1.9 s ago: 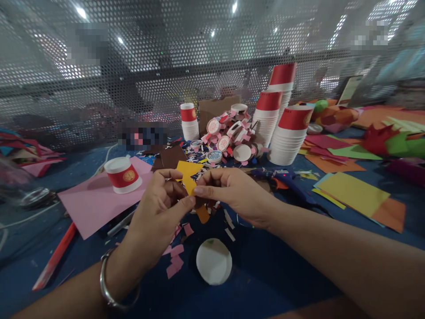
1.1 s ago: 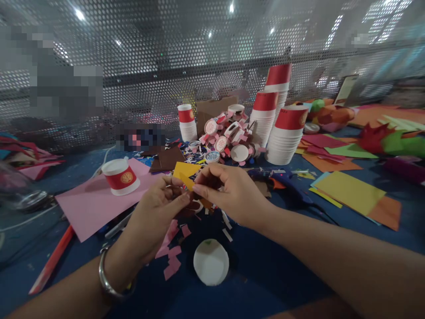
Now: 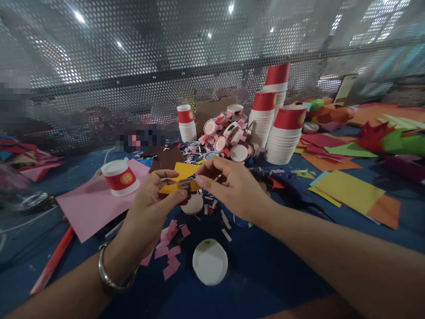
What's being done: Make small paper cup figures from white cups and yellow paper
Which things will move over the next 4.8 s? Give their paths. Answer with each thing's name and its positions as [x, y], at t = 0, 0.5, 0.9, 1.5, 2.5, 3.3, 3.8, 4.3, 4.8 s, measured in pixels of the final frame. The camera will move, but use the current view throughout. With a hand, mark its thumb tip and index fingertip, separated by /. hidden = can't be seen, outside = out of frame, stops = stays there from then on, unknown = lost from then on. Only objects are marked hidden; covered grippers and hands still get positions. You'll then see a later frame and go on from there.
yellow paper strip with brown cardboard center: [184, 186] [190, 185] [191, 185] [195, 189] [192, 198] [192, 200] [191, 197] stops
left hand: [190, 187]/[177, 174] [196, 189]/[187, 180] [198, 191]/[190, 183] [198, 193]/[190, 193] [197, 198]/[189, 191] [198, 198]/[189, 194] [197, 191]/[184, 188] [199, 193]/[190, 198] [198, 193]/[188, 198]
right hand: [198, 178]/[199, 178] [195, 185]/[197, 182] [195, 187]/[198, 185] [190, 195]/[195, 193] [189, 193]/[199, 193] [191, 197]/[200, 196] [192, 193]/[198, 192] stops

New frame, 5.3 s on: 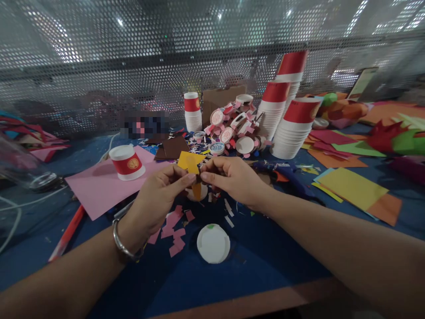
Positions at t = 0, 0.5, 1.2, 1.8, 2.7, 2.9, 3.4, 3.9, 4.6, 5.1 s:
yellow paper strip with brown cardboard center: [196, 180] [197, 164] [196, 172] [193, 185] [194, 182] [195, 182] [188, 173] stops
white cut paper cup bottom: [213, 244] [213, 244] [213, 244] [213, 244] [213, 244] [213, 244] [213, 244] [213, 241] [203, 210] [200, 225]
left hand: [200, 174]/[190, 180] [202, 172]/[195, 172] [196, 183]/[186, 163] [199, 194]/[195, 164] [204, 187]/[200, 170] [200, 178]/[198, 169] [189, 171]/[186, 161] [190, 173]/[188, 163] stops
right hand: [199, 177]/[201, 178] [203, 171]/[207, 177] [207, 178]/[208, 179] [207, 180]/[206, 180] [205, 177]/[208, 176] [205, 177]/[208, 175] [203, 188]/[207, 189] [209, 223]/[210, 226] [206, 201]/[207, 204] [195, 246]/[193, 224]

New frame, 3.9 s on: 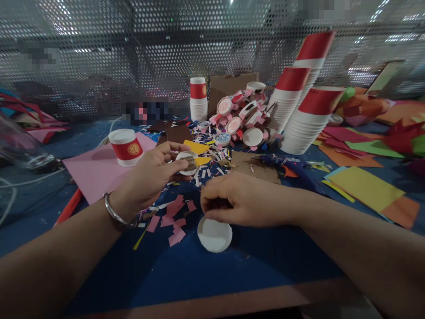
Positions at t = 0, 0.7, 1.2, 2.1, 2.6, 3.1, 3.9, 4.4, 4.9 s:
yellow paper strip with brown cardboard center: [191, 163] [191, 163] [193, 163] [197, 167] [196, 167] [192, 173] [189, 184] [185, 171] [188, 153]
white cut paper cup bottom: [214, 232] [206, 200] [202, 215] [196, 226] [198, 200] [203, 176] [205, 182] [200, 169] [202, 154]
left hand: [193, 161]/[191, 151] [193, 160]/[191, 150] [195, 162]/[193, 152] [198, 165]/[195, 155] [199, 166]/[194, 157] [206, 175]/[206, 163] [204, 202]/[211, 181] [206, 185]/[213, 160] [208, 164]/[211, 151]
right hand: [210, 214]/[212, 217] [209, 191]/[211, 193] [196, 236]/[195, 213] [191, 255]/[194, 225] [198, 215]/[200, 204] [211, 188]/[208, 180] [215, 194]/[206, 186] [210, 180]/[206, 177] [212, 167]/[213, 169]

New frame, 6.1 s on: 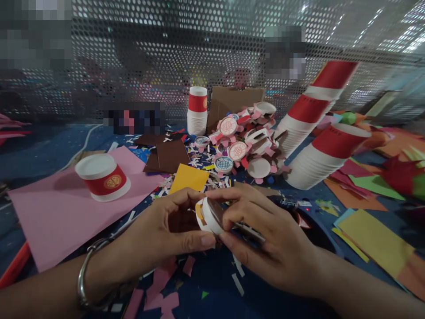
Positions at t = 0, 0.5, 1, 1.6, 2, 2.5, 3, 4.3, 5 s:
yellow paper strip with brown cardboard center: [203, 214] [204, 210] [201, 208] [203, 210] [204, 208] [203, 206] [203, 209] [217, 230] [218, 242]
white cut paper cup bottom: [211, 216] [212, 215] [207, 216] [209, 219] [210, 218] [210, 216] [209, 216] [215, 221] [219, 235]
left hand: [217, 242]/[218, 209] [219, 233]/[222, 206] [213, 212]/[218, 222] [218, 220]/[223, 218] [214, 215]/[220, 218] [216, 215]/[220, 217] [217, 224]/[217, 203] [221, 242]/[215, 206] [230, 269]/[217, 225]
right hand: [224, 234]/[229, 235] [225, 234]/[230, 235] [223, 232]/[223, 237] [224, 233]/[226, 237] [225, 233]/[227, 239] [227, 233]/[225, 239] [229, 237]/[225, 243] [223, 226]/[229, 234] [223, 244]/[232, 250]

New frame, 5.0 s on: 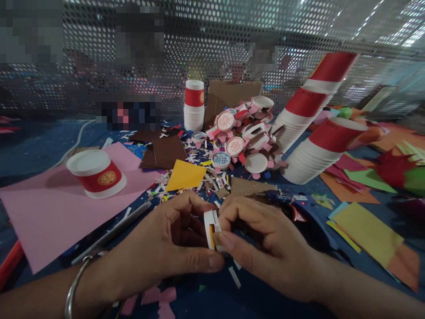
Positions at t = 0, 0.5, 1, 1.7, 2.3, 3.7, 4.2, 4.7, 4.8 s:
yellow paper strip with brown cardboard center: [214, 237] [214, 233] [213, 230] [213, 229] [217, 240] [213, 234] [216, 230] [203, 206] [202, 205]
white cut paper cup bottom: [214, 230] [214, 227] [213, 224] [213, 217] [215, 233] [219, 232] [221, 235] [207, 210] [206, 208]
left hand: [226, 263]/[213, 220] [222, 253]/[214, 210] [224, 250]/[217, 211] [212, 237]/[213, 195] [218, 253]/[218, 213] [226, 266]/[222, 210] [227, 261]/[224, 220] [216, 224]/[213, 195] [213, 220]/[211, 195]
right hand: [219, 239]/[227, 245] [221, 236]/[230, 244] [220, 235]/[231, 242] [221, 230]/[228, 238] [221, 239]/[228, 246] [225, 215]/[229, 217] [225, 218]/[227, 218] [220, 218]/[223, 217] [216, 226]/[221, 223]

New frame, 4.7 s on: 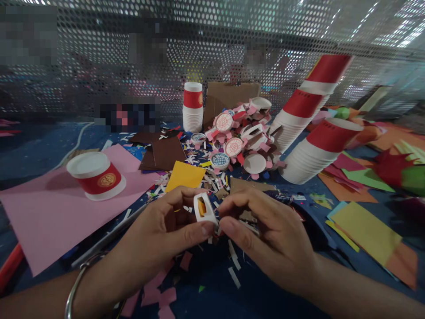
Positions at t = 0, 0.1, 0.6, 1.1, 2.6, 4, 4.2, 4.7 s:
yellow paper strip with brown cardboard center: [202, 207] [201, 206] [205, 208] [205, 213] [198, 219] [198, 220] [198, 217] [187, 221]
left hand: [215, 225]/[212, 196] [212, 220]/[210, 196] [215, 228]/[212, 198] [217, 235]/[212, 198] [200, 232]/[208, 201] [201, 233]/[212, 200] [205, 228]/[214, 201] [215, 228]/[212, 200]
right hand: [219, 219]/[221, 217] [215, 226]/[220, 224] [223, 224]/[228, 231] [223, 229]/[231, 238] [217, 240]/[221, 247] [213, 241]/[219, 250] [212, 240]/[217, 250] [208, 239]/[214, 236]

